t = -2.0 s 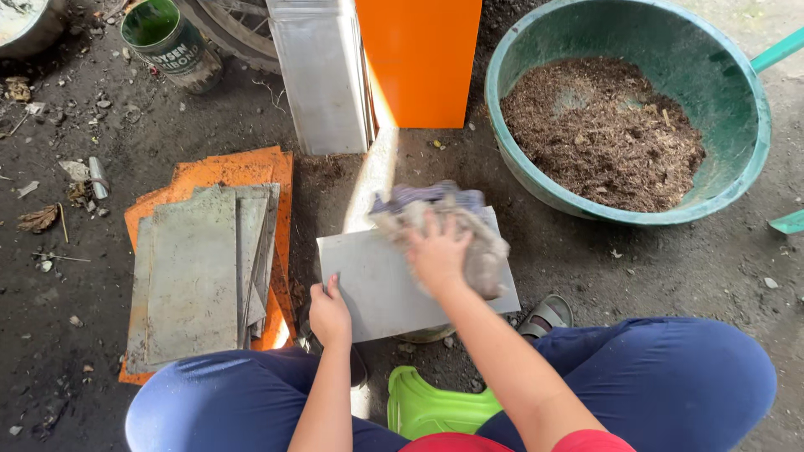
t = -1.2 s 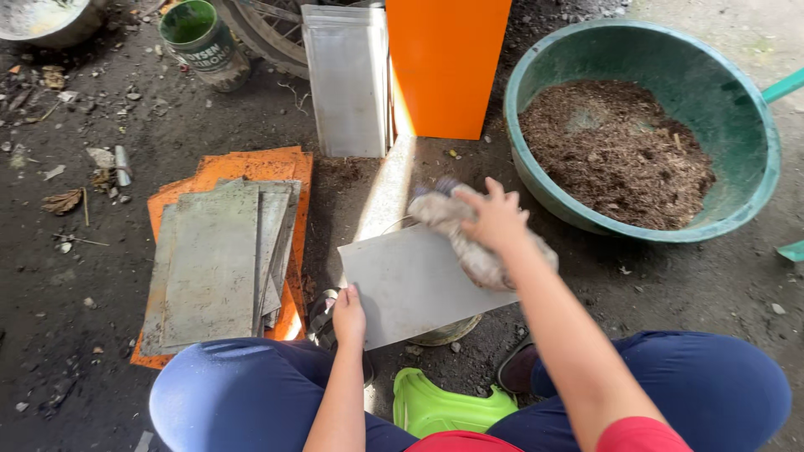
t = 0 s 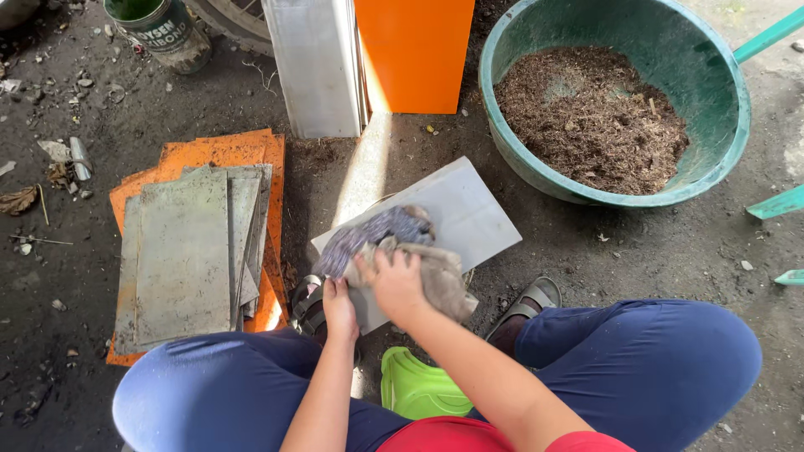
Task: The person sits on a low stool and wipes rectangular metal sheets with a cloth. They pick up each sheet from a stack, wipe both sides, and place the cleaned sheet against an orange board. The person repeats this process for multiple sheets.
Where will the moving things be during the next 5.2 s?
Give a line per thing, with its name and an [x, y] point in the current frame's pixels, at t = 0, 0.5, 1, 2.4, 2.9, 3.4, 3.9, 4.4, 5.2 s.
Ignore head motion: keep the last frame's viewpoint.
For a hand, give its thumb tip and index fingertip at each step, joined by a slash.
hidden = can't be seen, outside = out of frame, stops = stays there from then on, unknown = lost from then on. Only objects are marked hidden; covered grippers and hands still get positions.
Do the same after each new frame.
gray and purple cloth: [408, 257] [568, 209] [415, 211] [519, 211] [445, 244] [443, 239] [440, 220] [428, 219] [442, 223]
gray metal sheet: [427, 239] [421, 239] [386, 233] [388, 194] [406, 94] [261, 36] [304, 91] [322, 76] [336, 74]
left hand: [337, 267]/[336, 259] [327, 252]/[333, 248] [332, 239]/[327, 225] [299, 242]/[302, 228] [332, 184]/[318, 168] [195, 39]/[186, 37] [309, 30]/[317, 30] [325, 17]/outside [196, 223]/[183, 239]
right hand: [376, 276]/[360, 244] [561, 170]/[553, 148] [387, 214]/[362, 187] [560, 183]/[561, 164] [459, 231]/[459, 200] [416, 239]/[399, 221] [411, 232]/[401, 209] [410, 244]/[399, 221] [420, 234]/[410, 212]

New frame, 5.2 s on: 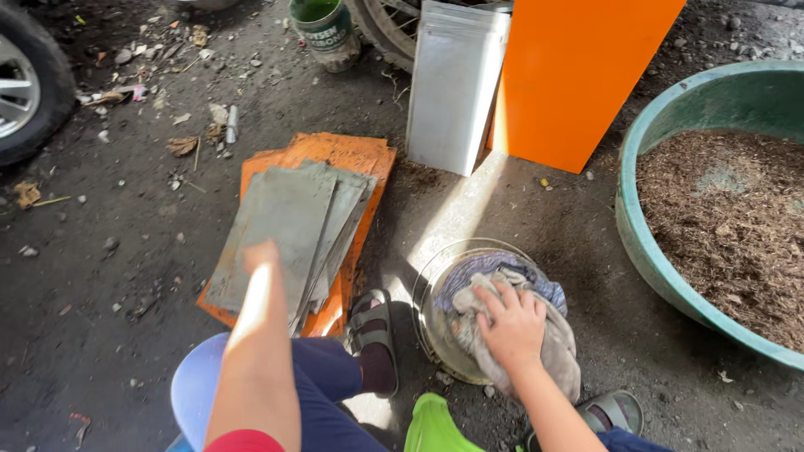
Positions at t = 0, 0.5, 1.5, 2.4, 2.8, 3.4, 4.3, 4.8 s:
gray and purple cloth: [509, 314] [512, 335] [512, 334] [515, 337] [529, 347] [533, 342] [498, 316] [631, 292]
gray metal sheet with rusty edge: [286, 232] [281, 240] [287, 227] [297, 211] [323, 151] [321, 174] [512, 304] [507, 310]
left hand: [273, 227]/[259, 237] [280, 286]/[284, 295] [295, 287]/[299, 279] [309, 254]/[300, 247] [279, 215]/[288, 210] [304, 240]/[317, 229] [441, 343]/[441, 336] [441, 338]/[444, 333]
right hand: [480, 315]/[477, 288] [479, 325]/[476, 297] [480, 325]/[476, 295] [481, 324]/[479, 296] [490, 335]/[490, 306] [507, 328]/[504, 296] [491, 329]/[487, 295] [609, 293]/[614, 264]

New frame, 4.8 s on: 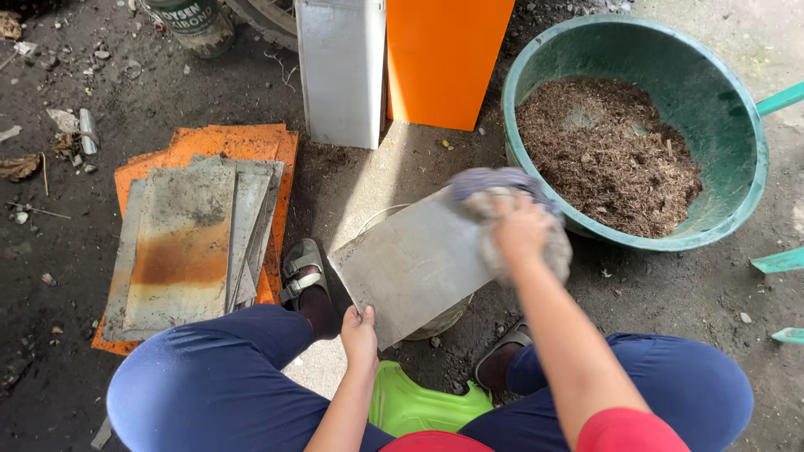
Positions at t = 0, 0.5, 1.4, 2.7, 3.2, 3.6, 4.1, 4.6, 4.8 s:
gray and purple cloth: [515, 216] [613, 221] [601, 214] [390, 244] [517, 226] [545, 222] [406, 253] [505, 254] [436, 259]
gray metal sheet with rusty edge: [425, 261] [447, 171] [430, 242] [442, 264] [430, 266] [442, 259] [449, 256] [438, 266] [445, 266]
left hand: [369, 295]/[371, 291] [356, 214]/[350, 203] [329, 257]/[329, 260] [363, 288]/[355, 284] [362, 279]/[357, 274] [343, 272]/[345, 269] [364, 301]/[366, 289] [360, 299]/[364, 290] [357, 298]/[362, 288]
right hand: [499, 221]/[499, 196] [623, 202]/[633, 181] [626, 201]/[629, 174] [365, 257]/[344, 238] [515, 205]/[507, 194] [551, 201]/[541, 185] [385, 272]/[359, 249] [482, 270]/[454, 251] [408, 280]/[400, 267]

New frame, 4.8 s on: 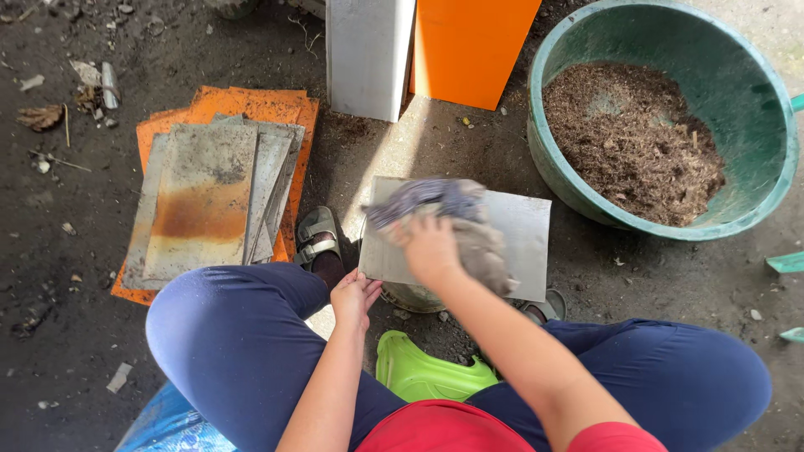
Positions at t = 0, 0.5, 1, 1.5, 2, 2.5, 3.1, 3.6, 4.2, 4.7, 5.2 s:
gray and purple cloth: [446, 230] [411, 244] [507, 263] [485, 215] [525, 198] [542, 242] [571, 154] [593, 182] [505, 275] [577, 255] [449, 200]
gray metal sheet with rusty edge: [455, 239] [454, 241] [435, 232] [450, 227] [448, 224] [457, 227] [496, 189] [468, 201] [457, 206] [459, 226] [455, 229]
left hand: [363, 264]/[369, 255] [356, 188]/[339, 187] [372, 189]/[367, 194] [373, 211]/[369, 221] [381, 218]/[369, 222] [387, 208]/[380, 215] [417, 178]/[407, 165] [388, 195]/[381, 186] [369, 202]/[365, 189] [365, 236]/[378, 224] [379, 230]/[381, 235]
right hand: [416, 249]/[408, 237] [374, 271]/[354, 258] [472, 281]/[459, 255] [467, 226]/[464, 198] [499, 194]/[493, 163] [555, 215]/[550, 194] [608, 146]/[596, 99] [577, 188]/[572, 173] [528, 220]/[517, 209] [607, 227]/[597, 211] [443, 202]/[441, 196]

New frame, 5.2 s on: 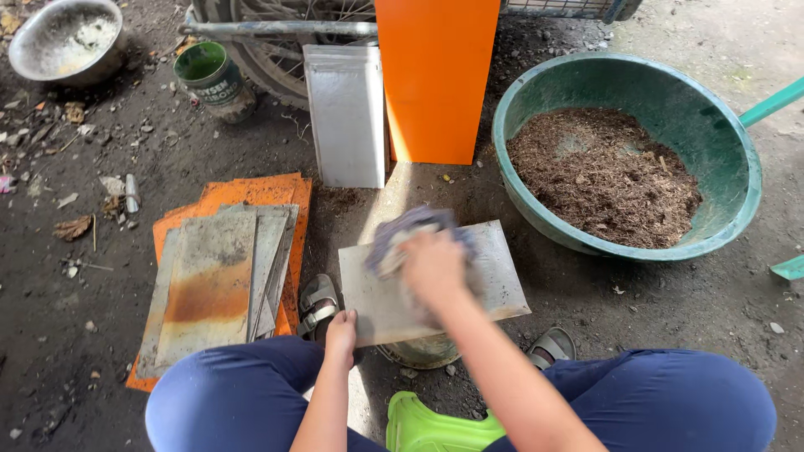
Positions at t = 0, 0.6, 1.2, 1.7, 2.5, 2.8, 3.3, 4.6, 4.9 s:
gray and purple cloth: [421, 257] [464, 248] [563, 242] [424, 305] [592, 243] [460, 252] [425, 249] [536, 270] [543, 260]
left hand: [358, 295]/[362, 299] [354, 288]/[364, 292] [352, 290]/[360, 293] [347, 298]/[357, 298] [354, 288]/[346, 288] [368, 283]/[363, 286] [368, 286]/[369, 288] [365, 278]/[355, 275] [350, 277]/[360, 284]
right hand: [414, 260]/[413, 254] [432, 259]/[425, 225] [560, 219]/[554, 198] [396, 334]/[376, 300] [577, 223]/[567, 209] [448, 240]/[432, 225] [411, 259]/[390, 235] [512, 261]/[501, 238] [547, 228]/[537, 211]

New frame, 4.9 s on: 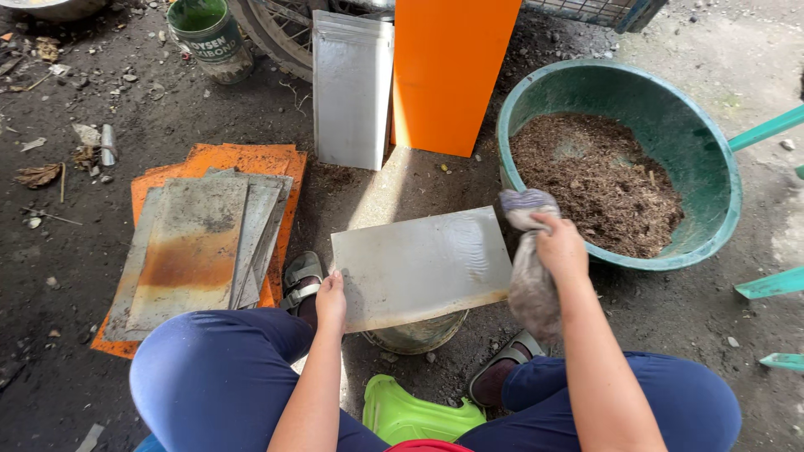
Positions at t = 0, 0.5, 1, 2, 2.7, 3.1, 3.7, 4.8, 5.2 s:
gray and purple cloth: [533, 261] [475, 248] [529, 272] [537, 266] [456, 246] [472, 247] [521, 203] [519, 248] [536, 238]
gray metal sheet with rusty edge: [423, 269] [407, 277] [417, 268] [423, 266] [424, 279] [419, 286] [431, 277] [434, 234] [443, 224]
left hand: [338, 260]/[347, 267] [339, 266]/[350, 268] [339, 263]/[347, 264] [435, 178]/[427, 146] [357, 279]/[336, 281] [356, 279]/[337, 281] [357, 223]/[362, 229] [348, 244]/[351, 242] [350, 241]/[354, 238]
right hand: [541, 230]/[532, 212] [441, 252]/[434, 228] [538, 235]/[534, 218] [556, 243]/[553, 220] [427, 245]/[428, 226] [443, 247]/[435, 223] [523, 183]/[516, 166] [555, 213]/[555, 190] [554, 189]/[554, 160]

